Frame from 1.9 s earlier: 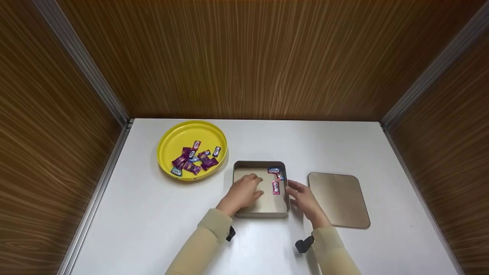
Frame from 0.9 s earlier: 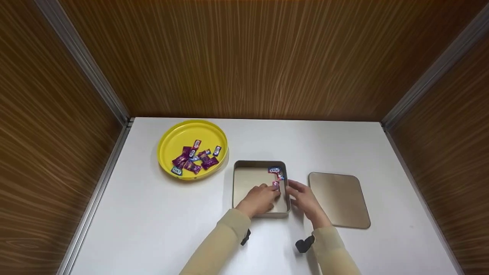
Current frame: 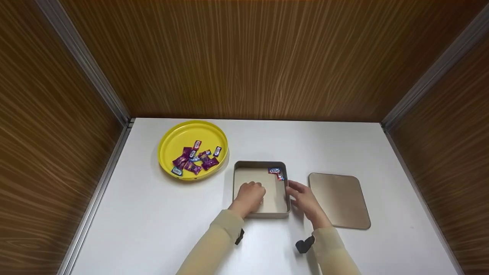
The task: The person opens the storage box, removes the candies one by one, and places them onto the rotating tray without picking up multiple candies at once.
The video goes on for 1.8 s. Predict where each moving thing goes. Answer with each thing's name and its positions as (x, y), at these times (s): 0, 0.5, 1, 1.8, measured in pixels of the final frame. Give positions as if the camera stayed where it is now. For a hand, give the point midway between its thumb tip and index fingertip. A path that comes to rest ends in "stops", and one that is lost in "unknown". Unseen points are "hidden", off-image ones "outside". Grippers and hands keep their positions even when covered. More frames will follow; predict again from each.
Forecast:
left hand: (263, 195) (260, 197) (258, 191) (227, 161)

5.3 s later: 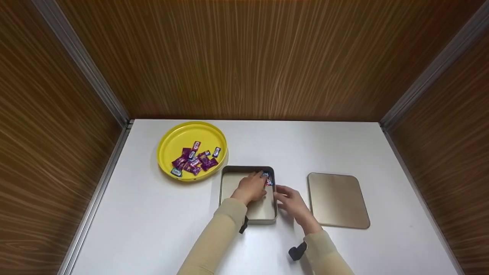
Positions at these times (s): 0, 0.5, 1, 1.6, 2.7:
small purple-and-blue wrapped candy: (265, 175) (264, 178) hidden hidden (224, 161)
left hand: (270, 182) (266, 182) (260, 183) (257, 181) (228, 158)

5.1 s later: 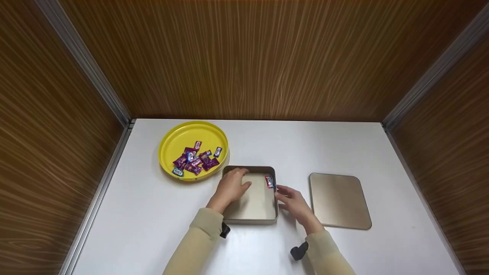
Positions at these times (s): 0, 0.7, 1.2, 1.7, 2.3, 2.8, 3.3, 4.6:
small red, white and blue wrapped candy: (269, 182) (269, 182) (269, 182) (267, 181) (264, 192) (263, 196) (262, 196) (230, 160)

